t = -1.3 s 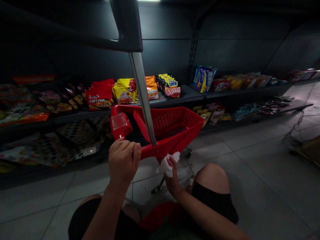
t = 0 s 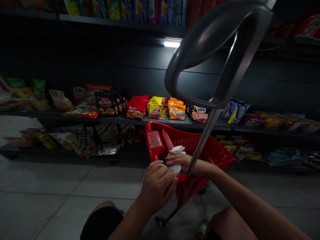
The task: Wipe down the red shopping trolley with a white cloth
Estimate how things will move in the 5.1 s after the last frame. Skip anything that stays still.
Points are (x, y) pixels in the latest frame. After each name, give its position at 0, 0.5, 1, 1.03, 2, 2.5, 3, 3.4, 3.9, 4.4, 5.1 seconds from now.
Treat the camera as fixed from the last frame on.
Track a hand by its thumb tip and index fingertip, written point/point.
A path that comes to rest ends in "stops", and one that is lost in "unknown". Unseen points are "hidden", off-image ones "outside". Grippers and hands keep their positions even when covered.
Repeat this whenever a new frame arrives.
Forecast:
red shopping trolley: (190, 152) (189, 160) (189, 161) (189, 160) (201, 164) (210, 166) (206, 161) (213, 192) (204, 191) (192, 189) (195, 193)
white cloth: (175, 160) (171, 140) (149, 131) (150, 134) (171, 136) (206, 161) (216, 191) (244, 177) (232, 237) (237, 229) (258, 191)
left hand: (174, 178)/(177, 180) (177, 179)/(179, 177) (188, 186)/(186, 184) (188, 187)/(186, 184) (170, 172)/(176, 167) (172, 141)/(177, 146) (172, 146)/(177, 150) (178, 154)/(182, 155) (178, 188)/(182, 178) (152, 169)/(152, 170) outside/(191, 194)
right hand: (175, 168)/(166, 166) (170, 139)/(165, 135) (152, 124)/(152, 127) (152, 128)/(151, 130) (170, 138)/(167, 137) (213, 165)/(204, 165) (210, 184)/(212, 170) (250, 181)/(249, 167) (234, 238)/outside (239, 234)/(243, 231) (264, 194)/(254, 189)

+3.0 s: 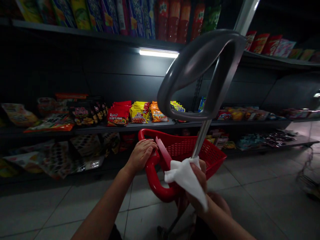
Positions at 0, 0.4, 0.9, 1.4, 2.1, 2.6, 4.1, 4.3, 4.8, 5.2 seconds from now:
red shopping trolley: (180, 155) (183, 178) (178, 179) (168, 180) (172, 184) (177, 187) (150, 173) (141, 169) (136, 161) (140, 163)
white cloth: (186, 177) (197, 159) (198, 209) (202, 202) (220, 171) (214, 223) hidden (167, 158) (158, 142) (203, 154)
left hand: (151, 147)/(158, 150) (156, 153)/(162, 154) (156, 182)/(160, 174) (132, 170)/(135, 173) (174, 220)/(168, 185) (159, 227)/(163, 211) (144, 210)/(145, 194) (148, 191)/(143, 186) (154, 180)/(149, 176) (169, 171)/(162, 170)
right hand: (182, 172)/(183, 161) (202, 162)/(198, 152) (201, 211)/(201, 210) (204, 206)/(206, 203) (224, 172)/(217, 170) outside/(170, 226) unknown

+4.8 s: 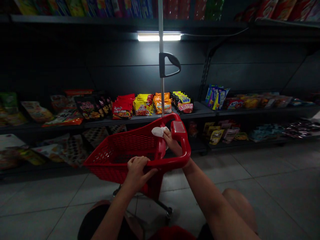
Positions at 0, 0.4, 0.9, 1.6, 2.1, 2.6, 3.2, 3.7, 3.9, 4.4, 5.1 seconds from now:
red shopping trolley: (138, 150) (141, 152) (151, 154) (173, 149) (187, 146) (181, 149) (179, 152) (178, 152) (179, 152) (179, 150) (178, 153)
white cloth: (159, 131) (207, 143) (204, 136) (224, 145) (179, 163) (206, 158) (223, 149) (212, 162) (219, 156) (182, 171) (202, 174)
left hand: (155, 169)/(151, 165) (171, 160)/(164, 159) (160, 167)/(153, 168) (184, 166)/(184, 162) (159, 163)/(156, 173) (155, 164)/(153, 177) (153, 166)/(150, 179) (150, 164)/(149, 177) stops
right hand: (162, 133)/(158, 131) (211, 144)/(208, 136) (206, 140)/(202, 137) (215, 152)/(210, 147) (169, 175)/(163, 169) (188, 168)/(181, 164) (220, 159)/(218, 148) (200, 169)/(194, 168) (206, 167)/(200, 163) (173, 185)/(168, 182) (201, 178)/(195, 172)

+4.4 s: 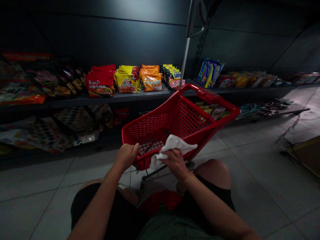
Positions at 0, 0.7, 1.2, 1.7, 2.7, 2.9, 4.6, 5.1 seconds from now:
white cloth: (173, 148) (192, 149) (157, 159) (163, 164) (169, 153) (148, 165) hidden hidden
right hand: (164, 161)/(159, 159) (190, 153)/(185, 148) (157, 169)/(150, 167) (161, 164)/(164, 160) (172, 158)/(171, 152) (147, 170)/(143, 168) unknown

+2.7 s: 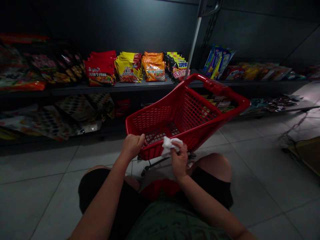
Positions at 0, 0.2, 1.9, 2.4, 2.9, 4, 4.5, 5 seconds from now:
red shopping trolley: (178, 122) (179, 121) (176, 125) (176, 124) (175, 123) (171, 130) (161, 138) (156, 136)
white cloth: (171, 145) (150, 155) hidden hidden (199, 127) (198, 133) (186, 140) (178, 129)
left hand: (145, 135)/(146, 146) (145, 134)/(147, 146) (147, 134)/(147, 145) (147, 134)/(147, 144) (148, 135)/(149, 146) (156, 167)/(156, 174) (129, 133)/(132, 131) (123, 144)/(125, 136)
right hand: (174, 149)/(173, 143) (148, 159)/(145, 157) unknown

